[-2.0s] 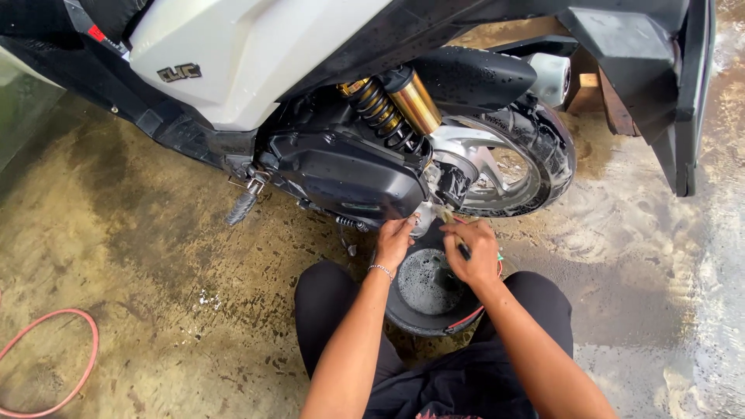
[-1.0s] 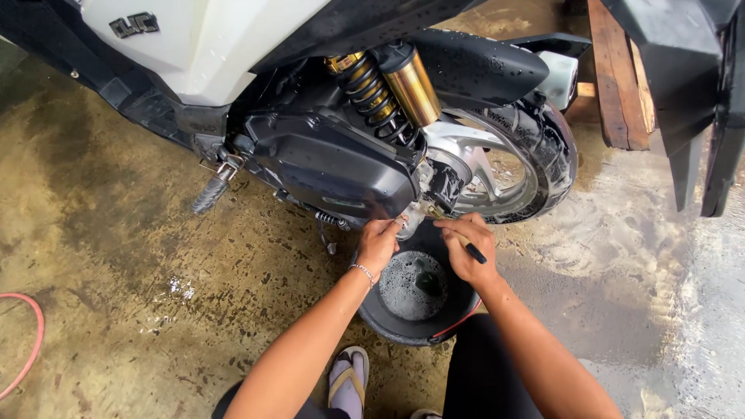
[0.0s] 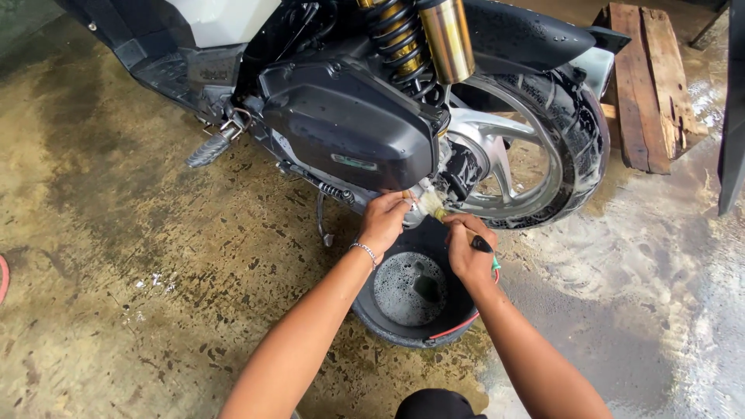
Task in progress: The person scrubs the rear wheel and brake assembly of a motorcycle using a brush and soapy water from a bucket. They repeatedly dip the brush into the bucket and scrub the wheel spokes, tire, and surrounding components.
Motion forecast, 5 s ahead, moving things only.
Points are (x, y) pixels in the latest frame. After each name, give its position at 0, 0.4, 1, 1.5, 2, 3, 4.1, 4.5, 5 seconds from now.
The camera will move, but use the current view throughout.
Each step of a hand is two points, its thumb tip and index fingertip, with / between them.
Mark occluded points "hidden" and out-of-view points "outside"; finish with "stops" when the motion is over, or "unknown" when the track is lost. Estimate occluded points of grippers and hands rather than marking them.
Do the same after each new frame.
left hand: (410, 203)/(413, 196) (410, 203)/(409, 196) (414, 208)/(411, 199) (413, 204)/(410, 202) (414, 205)/(410, 201) (415, 219)/(409, 208) stops

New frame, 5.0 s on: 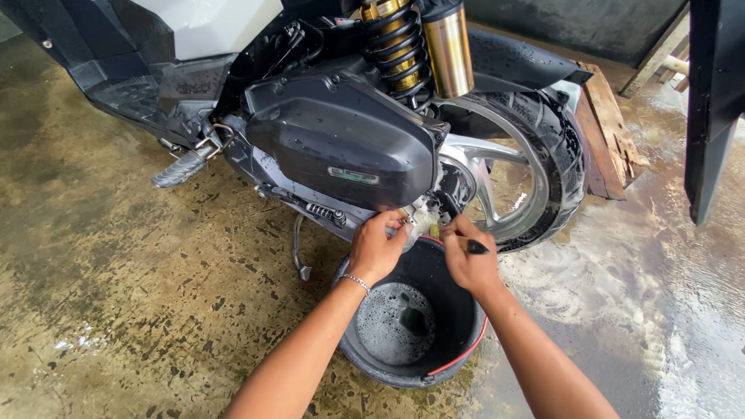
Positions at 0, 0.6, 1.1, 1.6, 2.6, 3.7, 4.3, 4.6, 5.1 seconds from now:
right hand: (445, 232)/(439, 236) (448, 229)/(442, 234) (440, 232)/(437, 239) (443, 230)/(439, 235) (452, 218)/(444, 225) (450, 224)/(440, 230) stops

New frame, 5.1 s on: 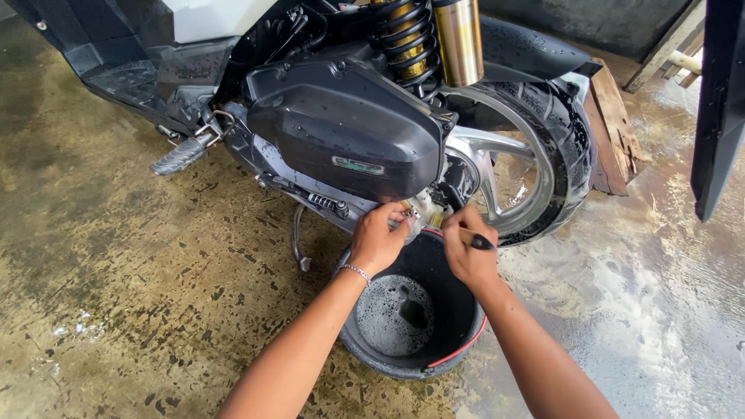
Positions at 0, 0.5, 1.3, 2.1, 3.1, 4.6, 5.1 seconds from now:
wooden paintbrush with black handle tip: (456, 230) (453, 232) (452, 224) (454, 223) (451, 216) (457, 221) (467, 229)
right hand: (450, 219)/(447, 226) (441, 220)/(435, 224) (457, 215)/(449, 214) (447, 213)/(447, 220) (441, 215)/(444, 208) (444, 216)/(435, 208) (455, 224)/(450, 221)

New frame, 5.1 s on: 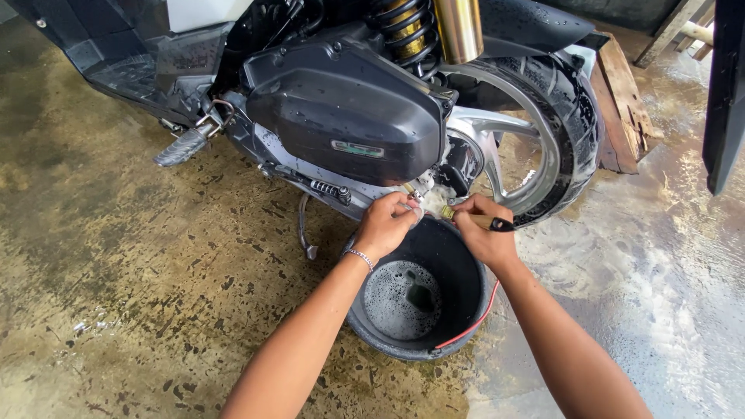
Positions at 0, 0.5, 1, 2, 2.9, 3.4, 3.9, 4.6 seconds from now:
wooden paintbrush with black handle tip: (470, 218) (468, 218) (467, 213) (455, 221) (466, 188) (463, 190) (467, 190) (459, 201)
right hand: (458, 213)/(452, 210) (458, 213)/(452, 207) (456, 202)/(451, 198) (447, 210)/(444, 210) (449, 175)/(444, 175) (449, 181)/(443, 177) (452, 181)/(446, 178) (450, 197)/(448, 196)

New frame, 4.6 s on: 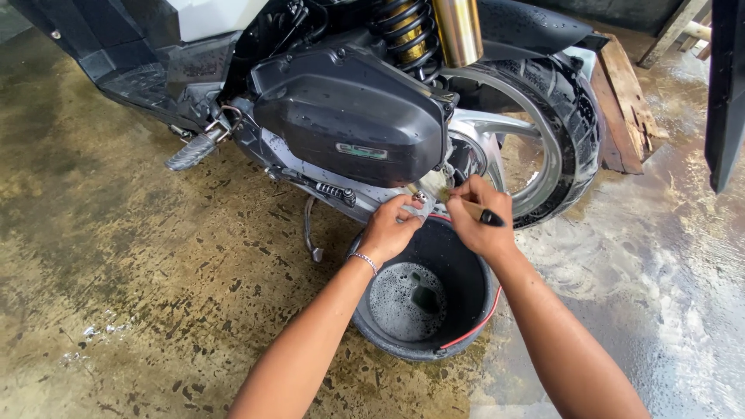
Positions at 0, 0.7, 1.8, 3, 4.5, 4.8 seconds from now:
wooden paintbrush with black handle tip: (463, 204) (461, 196) (471, 216) (455, 227) (460, 226) (466, 217)
left hand: (421, 221)/(421, 212) (421, 221)/(421, 211) (418, 220)/(420, 208) (416, 207)/(412, 195) (417, 211)/(413, 196) (418, 212)/(413, 195)
right hand: (455, 199)/(452, 198) (449, 188)/(443, 186) (458, 207)/(455, 210) (447, 222)/(448, 218) (449, 214)/(448, 213) (456, 204)/(453, 201)

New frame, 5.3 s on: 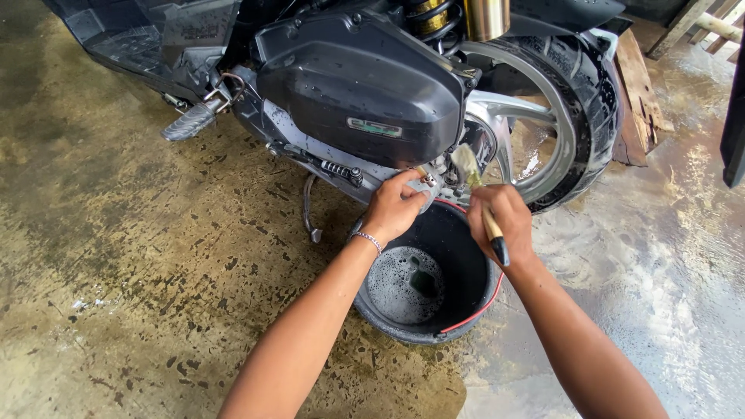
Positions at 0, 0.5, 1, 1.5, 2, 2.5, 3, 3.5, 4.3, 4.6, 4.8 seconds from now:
wooden paintbrush with black handle tip: (482, 205) (491, 203) (497, 194) (480, 193) (481, 186) (472, 187) (468, 191) (487, 190) (455, 292) stops
left hand: (428, 196)/(423, 178) (430, 197)/(423, 176) (430, 196)/(424, 178) (430, 193)/(423, 177) (429, 194)/(419, 178) (429, 196)/(421, 180) (425, 198)/(425, 191) (426, 201)/(422, 177) (405, 261)/(405, 247) (403, 262)/(404, 247) (396, 270)/(395, 265)
right hand: (474, 195)/(469, 192) (484, 191)/(480, 192) (490, 186)/(482, 178) (469, 181)/(465, 179) (467, 175)/(464, 169) (455, 177)/(451, 168) (454, 182)/(450, 178) (476, 176)/(473, 173) (472, 240)/(485, 209) (471, 261)/(481, 232) (477, 262)/(480, 235)

